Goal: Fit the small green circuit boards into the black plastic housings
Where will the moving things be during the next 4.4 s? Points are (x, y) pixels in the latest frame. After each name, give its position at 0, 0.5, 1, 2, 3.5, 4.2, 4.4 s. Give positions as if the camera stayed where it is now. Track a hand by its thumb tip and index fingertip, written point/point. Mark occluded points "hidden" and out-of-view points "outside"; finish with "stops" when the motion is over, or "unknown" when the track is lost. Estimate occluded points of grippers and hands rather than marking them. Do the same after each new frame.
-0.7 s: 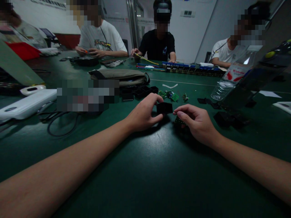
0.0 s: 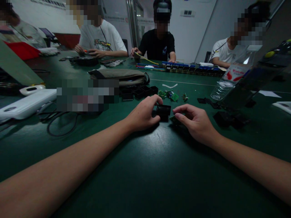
black plastic housing: (163, 111) (163, 112) (163, 111) (163, 113) (161, 118) stops
small green circuit board: (176, 120) (175, 119) (176, 119) (174, 122) (172, 125) (172, 123) (172, 123)
left hand: (158, 116)/(161, 107) (157, 116)/(161, 106) (158, 116)/(161, 106) (158, 119)/(161, 108) (163, 125)/(166, 113) stops
right hand: (175, 115)/(173, 113) (171, 120)/(170, 117) (174, 123)/(170, 118) (176, 124)/(175, 121) (174, 128)/(172, 125) (174, 126)/(171, 123) (174, 125)/(171, 122)

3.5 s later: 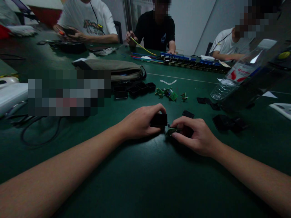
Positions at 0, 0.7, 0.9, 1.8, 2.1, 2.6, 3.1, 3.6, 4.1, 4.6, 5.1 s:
small green circuit board: (171, 131) (170, 128) (171, 127) (172, 125) (172, 125) (172, 125) (173, 123) (171, 125) stops
right hand: (173, 134)/(171, 130) (172, 131)/(169, 127) (173, 130)/(169, 126) (176, 128)/(176, 125) (175, 129)/(176, 125) (175, 128)/(172, 122) (176, 127)/(172, 120) (176, 127)/(170, 121) (175, 130)/(170, 125) stops

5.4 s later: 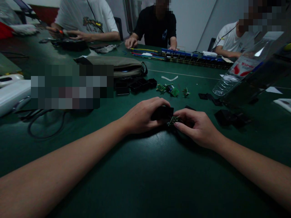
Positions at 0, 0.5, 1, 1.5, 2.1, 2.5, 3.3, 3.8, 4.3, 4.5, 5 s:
right hand: (175, 125)/(171, 119) (175, 123)/(175, 118) (176, 123)/(176, 119) (176, 122)/(179, 119) (178, 121)/(181, 120) (180, 122)/(181, 122) (179, 123)/(180, 120) (176, 122)/(179, 119) stops

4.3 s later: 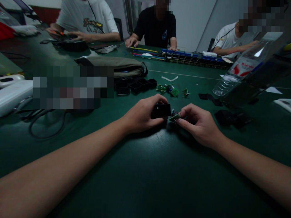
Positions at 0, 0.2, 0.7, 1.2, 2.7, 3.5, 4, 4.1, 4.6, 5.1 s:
right hand: (176, 121)/(180, 119) (176, 121)/(180, 119) (176, 122)/(180, 120) (176, 123)/(179, 122) (177, 124)/(180, 124) (177, 122)/(177, 116) (177, 122)/(175, 117) (178, 122)/(175, 117) (179, 122)/(175, 118) (176, 122)/(172, 118)

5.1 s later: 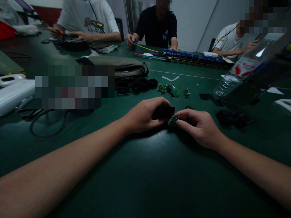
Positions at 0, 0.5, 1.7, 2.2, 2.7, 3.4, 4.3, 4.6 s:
black plastic housing: (164, 113) (164, 113) (164, 113) (162, 111) (164, 111) (166, 108) (165, 107) (165, 105)
small green circuit board: (173, 121) (173, 121) (174, 124) (172, 128) stops
left hand: (165, 121)/(169, 108) (165, 121)/(170, 109) (164, 121)/(168, 108) (165, 119)/(168, 106) (165, 118)/(168, 106) (162, 115)/(164, 105) (160, 114)/(162, 101) (163, 114)/(162, 101)
right hand: (176, 122)/(173, 118) (177, 122)/(173, 119) (178, 125)/(173, 122) (176, 127)/(172, 126) stops

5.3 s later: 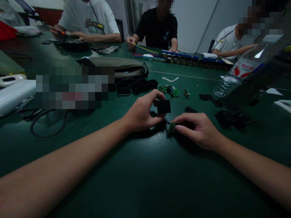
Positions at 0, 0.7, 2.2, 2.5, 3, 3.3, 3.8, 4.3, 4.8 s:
small green circuit board: (172, 128) (172, 127) (172, 125) stops

